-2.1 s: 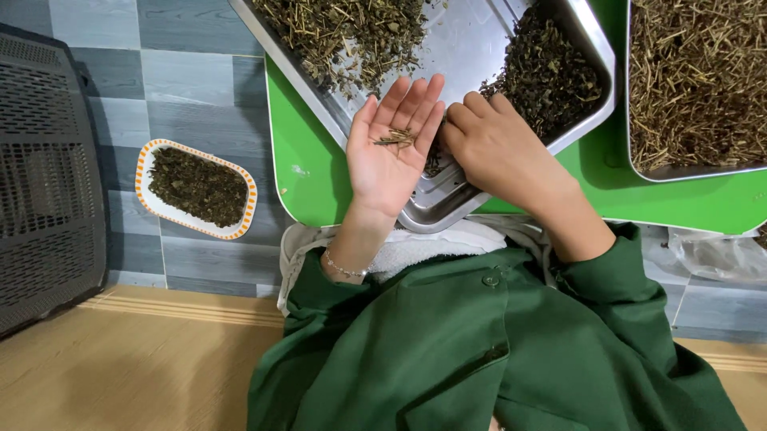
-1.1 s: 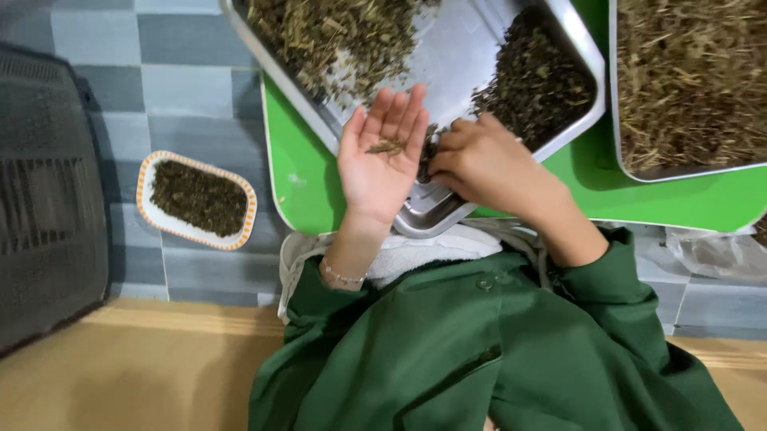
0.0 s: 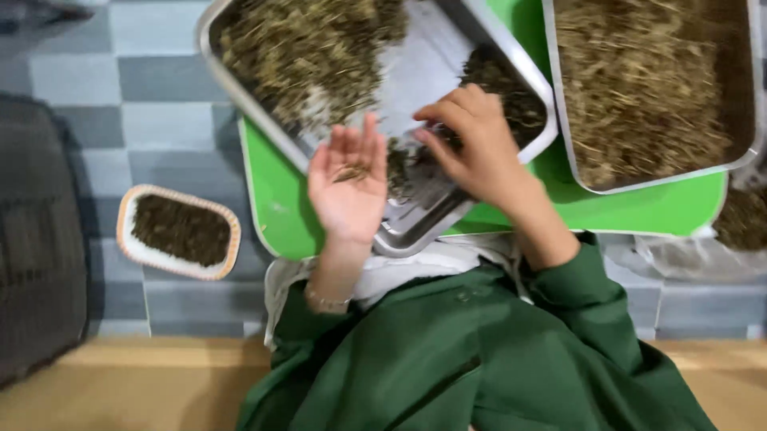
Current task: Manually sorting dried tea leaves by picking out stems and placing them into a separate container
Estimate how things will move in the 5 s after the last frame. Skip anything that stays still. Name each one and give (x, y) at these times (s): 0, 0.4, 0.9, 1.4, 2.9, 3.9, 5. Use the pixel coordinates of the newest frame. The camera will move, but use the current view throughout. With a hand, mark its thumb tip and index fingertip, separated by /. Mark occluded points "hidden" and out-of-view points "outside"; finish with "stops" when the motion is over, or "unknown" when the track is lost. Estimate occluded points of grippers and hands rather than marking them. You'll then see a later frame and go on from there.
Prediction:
small bunch of tea stems: (350, 174) (373, 156) (372, 159) (375, 159) (375, 158) (374, 160) (382, 158)
left hand: (323, 147)/(338, 128) (339, 128)/(363, 107) (339, 131)/(363, 110) (343, 128)/(372, 110) (345, 130)/(366, 111) (344, 131)/(360, 113) (357, 126)/(384, 112)
right hand: (414, 139)/(416, 121) (425, 147)/(430, 139) (429, 142)/(434, 142) (408, 146)/(410, 140) (413, 146)/(422, 145) (432, 119)/(431, 123) (431, 122)/(433, 125)

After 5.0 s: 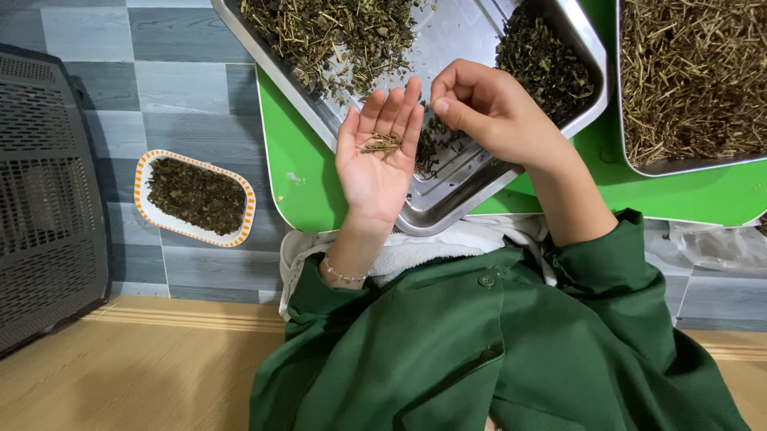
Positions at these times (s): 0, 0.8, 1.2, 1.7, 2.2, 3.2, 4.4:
left hand: (354, 109)/(383, 94) (371, 108)/(399, 97) (351, 109)/(370, 94) (344, 113)/(357, 96) (344, 114)/(358, 96) (345, 113)/(361, 95) (347, 113)/(365, 97)
right hand: (433, 104)/(436, 107) (410, 124)/(393, 126) (456, 133)/(427, 135) (448, 118)/(440, 109) (461, 119)/(453, 111) (473, 134)/(465, 132) (464, 103)/(462, 98)

